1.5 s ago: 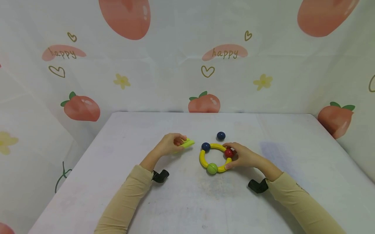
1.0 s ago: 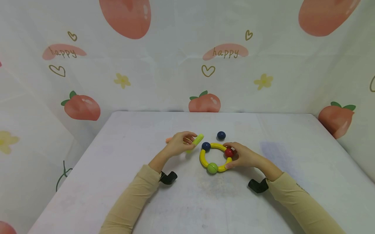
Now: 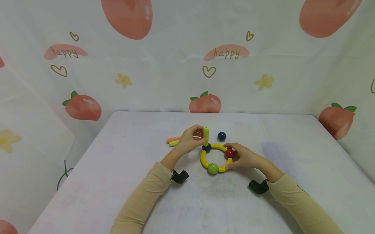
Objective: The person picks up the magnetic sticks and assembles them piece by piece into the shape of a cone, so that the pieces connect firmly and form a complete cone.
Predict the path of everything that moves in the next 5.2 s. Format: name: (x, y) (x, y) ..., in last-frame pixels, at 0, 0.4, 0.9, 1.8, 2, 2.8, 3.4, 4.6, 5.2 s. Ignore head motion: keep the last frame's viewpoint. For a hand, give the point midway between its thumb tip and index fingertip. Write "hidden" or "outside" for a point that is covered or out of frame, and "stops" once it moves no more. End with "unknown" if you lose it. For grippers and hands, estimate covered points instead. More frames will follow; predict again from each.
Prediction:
lime green magnetic stick: (206, 136) (207, 137) (208, 137) (210, 135) (212, 135) (215, 133) stops
lime green magnetic stick: (178, 142) (178, 142) (178, 142) (178, 142) (178, 142) (183, 142) (182, 146) (189, 144) (194, 145)
left hand: (205, 136) (206, 136) (206, 136) (203, 136) (198, 137) (181, 139) (180, 145) (188, 143) (193, 145)

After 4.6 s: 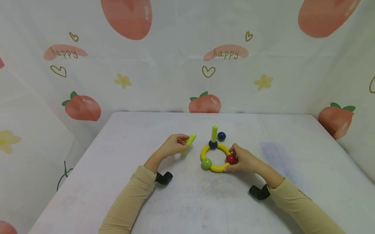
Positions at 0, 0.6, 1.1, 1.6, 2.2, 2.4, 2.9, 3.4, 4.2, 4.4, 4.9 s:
lime green magnetic stick: (214, 133) (214, 133) (214, 133) (214, 133) (214, 133) (214, 133) (221, 138) (222, 137) (225, 137) stops
lime green magnetic stick: (189, 144) (194, 145) (198, 146) (204, 149) (205, 151) (205, 150) (201, 145) (201, 142) (201, 141) (202, 141) (203, 139)
left hand: (187, 143) (193, 145) (197, 147) (204, 151) (205, 151) (205, 151) (201, 145) (201, 141) (201, 140) (199, 141) (185, 136)
right hand: (226, 162) (226, 162) (226, 162) (226, 162) (226, 161) (227, 161) (227, 170) (226, 160) (225, 163) stops

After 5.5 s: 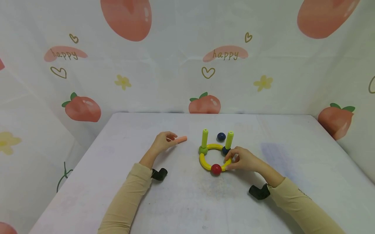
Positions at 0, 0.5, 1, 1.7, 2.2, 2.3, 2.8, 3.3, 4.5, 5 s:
orange magnetic stick: (178, 140) (178, 142) (184, 141) (193, 148) (201, 152) (202, 153) (209, 156) stops
left hand: (176, 140) (176, 143) (181, 143) (192, 151) (200, 154) (202, 155) (208, 159) (209, 160) (210, 164) (208, 167)

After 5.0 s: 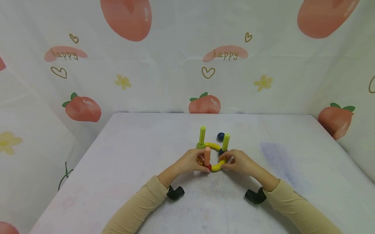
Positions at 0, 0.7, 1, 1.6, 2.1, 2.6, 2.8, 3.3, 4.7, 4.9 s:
yellow magnetic ring with three balls: (212, 157) (205, 153) (202, 152) (202, 152) (202, 152) (202, 152) (202, 152) (205, 152) (214, 155) (214, 155)
lime green magnetic stick: (226, 142) (218, 144) (215, 145) (215, 144) (215, 144) (215, 144) (215, 144) (218, 145) (229, 149) (229, 149)
lime green magnetic stick: (202, 135) (202, 130) (201, 129) (202, 129) (202, 129) (202, 129) (202, 129) (206, 129) (216, 131) (216, 131)
orange magnetic stick: (207, 157) (193, 148) (190, 145) (189, 145) (189, 145) (190, 145) (190, 145) (193, 145) (204, 146) (204, 146)
dark blue magnetic ball: (221, 136) (221, 136) (221, 136) (221, 136) (221, 136) (222, 136) (222, 137) (224, 132) (220, 120) (220, 120)
left hand: (208, 167) (193, 160) (189, 157) (188, 156) (189, 157) (189, 157) (188, 157) (191, 156) (201, 158) (202, 158)
right hand: (219, 165) (217, 166) (223, 159) (226, 143) (221, 136) (218, 136) (219, 137) (221, 132) (218, 119) (218, 120)

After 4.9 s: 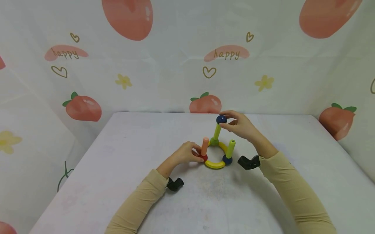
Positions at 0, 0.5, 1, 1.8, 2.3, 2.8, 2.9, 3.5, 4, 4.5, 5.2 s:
yellow magnetic ring with three balls: (215, 155) (215, 155) (215, 155) (215, 155) (215, 155) (215, 155) (215, 155) (215, 155) (215, 155) (213, 152) (212, 146)
lime green magnetic stick: (230, 149) (230, 149) (230, 149) (229, 148) (227, 147) (225, 146) (225, 146) (225, 147) (224, 148) (222, 145) (219, 138)
lime green magnetic stick: (217, 131) (217, 132) (218, 133) (218, 135) (218, 136) (218, 136) (218, 136) (218, 139) hidden hidden (213, 132)
orange magnetic stick: (204, 146) (204, 146) (204, 146) (205, 146) (208, 146) (210, 146) (210, 146) (210, 145) (210, 145) (208, 143) (206, 137)
dark blue magnetic ball: (221, 120) (221, 121) (222, 123) (222, 127) (222, 128) (221, 129) (221, 129) (220, 132) (218, 133) (216, 130) (214, 124)
left hand: (202, 158) (202, 158) (202, 151) (203, 146) (207, 147) (209, 146) (209, 146) (210, 146) (209, 147) (205, 151) (203, 144)
right hand: (219, 120) (220, 121) (221, 125) (224, 134) (220, 133) (219, 134) (218, 134) (217, 135) (216, 136) (213, 133) (211, 126)

